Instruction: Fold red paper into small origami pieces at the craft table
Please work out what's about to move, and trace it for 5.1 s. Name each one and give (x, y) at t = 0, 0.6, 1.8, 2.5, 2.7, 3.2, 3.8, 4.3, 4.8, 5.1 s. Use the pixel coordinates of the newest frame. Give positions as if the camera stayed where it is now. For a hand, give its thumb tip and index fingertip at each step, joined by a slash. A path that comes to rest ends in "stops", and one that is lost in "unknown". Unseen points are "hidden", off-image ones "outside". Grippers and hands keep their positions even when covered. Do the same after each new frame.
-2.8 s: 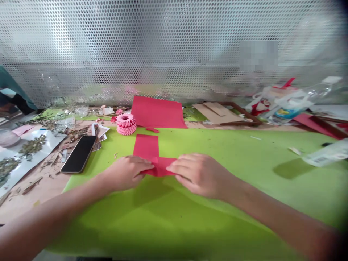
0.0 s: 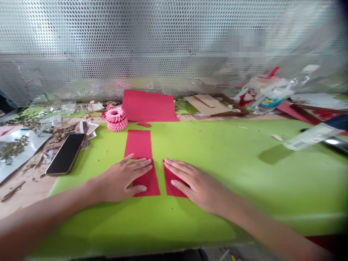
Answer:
red paper piece (creased): (175, 180) (188, 185) (185, 136) (143, 140) (143, 149) (140, 149) (140, 147) stops
red paper piece (flat): (147, 180) (147, 183) (143, 140) (139, 131) stops
left hand: (147, 189)/(155, 166) (149, 193)/(160, 171) (142, 155)/(144, 139) (135, 150)/(137, 151) (136, 150)/(137, 151) (134, 145)/(139, 145) (134, 145)/(135, 142) stops
right hand: (173, 183)/(164, 163) (183, 193)/(175, 174) (181, 129)/(184, 142) (143, 144)/(149, 148) (143, 154)/(145, 157) (142, 146)/(139, 142) (142, 143)/(141, 142) (142, 143)/(141, 142) (139, 146)/(140, 146) (136, 154)/(139, 156)

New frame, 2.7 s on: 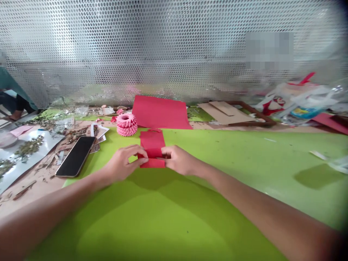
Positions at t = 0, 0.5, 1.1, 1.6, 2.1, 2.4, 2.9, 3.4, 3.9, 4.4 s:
red paper piece (creased): (153, 158) (149, 158) (150, 155) (149, 155) (151, 156) (150, 153) (151, 152) (152, 149) stops
left hand: (145, 158)/(146, 159) (143, 153)/(148, 153) (143, 153)/(145, 150) (143, 152)/(145, 149) (142, 152)/(144, 150) (143, 152)/(145, 149) (143, 150)/(143, 144) (149, 158)/(146, 139) (141, 150)/(138, 135) (146, 159)/(144, 166)
right hand: (153, 163)/(155, 166) (152, 154)/(148, 150) (153, 151)/(151, 150) (152, 152)/(151, 150) (149, 155)/(149, 154) (145, 162)/(148, 164) (147, 162)/(149, 166) (149, 158)/(150, 163) (153, 152)/(156, 159) (150, 162)/(151, 163)

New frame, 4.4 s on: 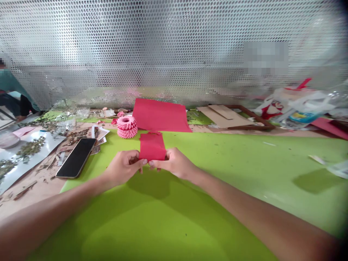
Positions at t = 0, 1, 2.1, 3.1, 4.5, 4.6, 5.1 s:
red paper piece (creased): (152, 152) (148, 155) (149, 157) (150, 157) (146, 150) (145, 151) (148, 159)
left hand: (146, 160)/(144, 167) (147, 155)/(141, 163) (140, 153)/(141, 154) (141, 152)/(142, 152) (146, 158)/(144, 144) (145, 157)/(144, 145) (146, 156)/(144, 155)
right hand: (149, 164)/(151, 165) (154, 159)/(149, 153) (155, 155)/(153, 156) (151, 160)/(152, 159) (150, 162)/(160, 170) (150, 162)/(160, 168) (152, 158)/(152, 157)

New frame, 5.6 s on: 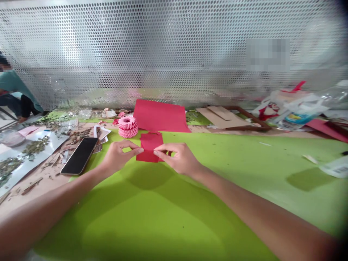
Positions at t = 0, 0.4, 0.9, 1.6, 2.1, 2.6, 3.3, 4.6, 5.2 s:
red paper piece (creased): (148, 155) (147, 160) (149, 157) (148, 156) (152, 150) (152, 156) (150, 160) (149, 164) (149, 164)
left hand: (143, 149)/(141, 152) (146, 155)/(147, 157) (142, 152)/(145, 152) (140, 149)/(142, 151) (145, 156)/(145, 138) (138, 152)/(138, 140) (84, 174)/(84, 158) (68, 160)/(76, 158) (59, 153)/(69, 151)
right hand: (155, 153)/(153, 154) (152, 157)/(151, 160) (155, 155)/(153, 156) (154, 152)/(153, 150) (157, 143)/(160, 151) (154, 149)/(162, 157) (154, 155)/(158, 161) (153, 158)/(155, 163) (153, 159)/(156, 164)

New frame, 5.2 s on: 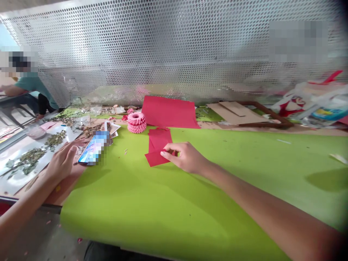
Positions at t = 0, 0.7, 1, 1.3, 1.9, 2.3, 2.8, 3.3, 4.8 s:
left hand: (76, 146)/(83, 144) (80, 149)/(87, 150) (80, 143)/(88, 142) (77, 147)/(87, 148) (87, 148)/(96, 147) (84, 152)/(95, 152) (77, 150)/(88, 152) (82, 145)/(88, 146) (94, 135)/(95, 131)

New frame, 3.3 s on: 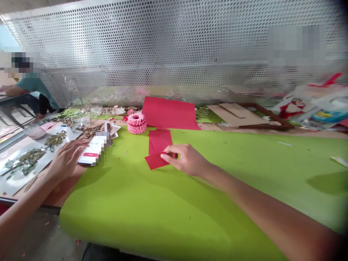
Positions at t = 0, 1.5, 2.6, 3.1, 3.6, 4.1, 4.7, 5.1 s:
left hand: (82, 146)/(88, 146) (94, 136)/(95, 132) (101, 136)/(98, 135) (102, 142)/(99, 133) (101, 146)/(98, 133) (97, 133)/(98, 133) (155, 151)/(155, 143) (153, 154)/(152, 159)

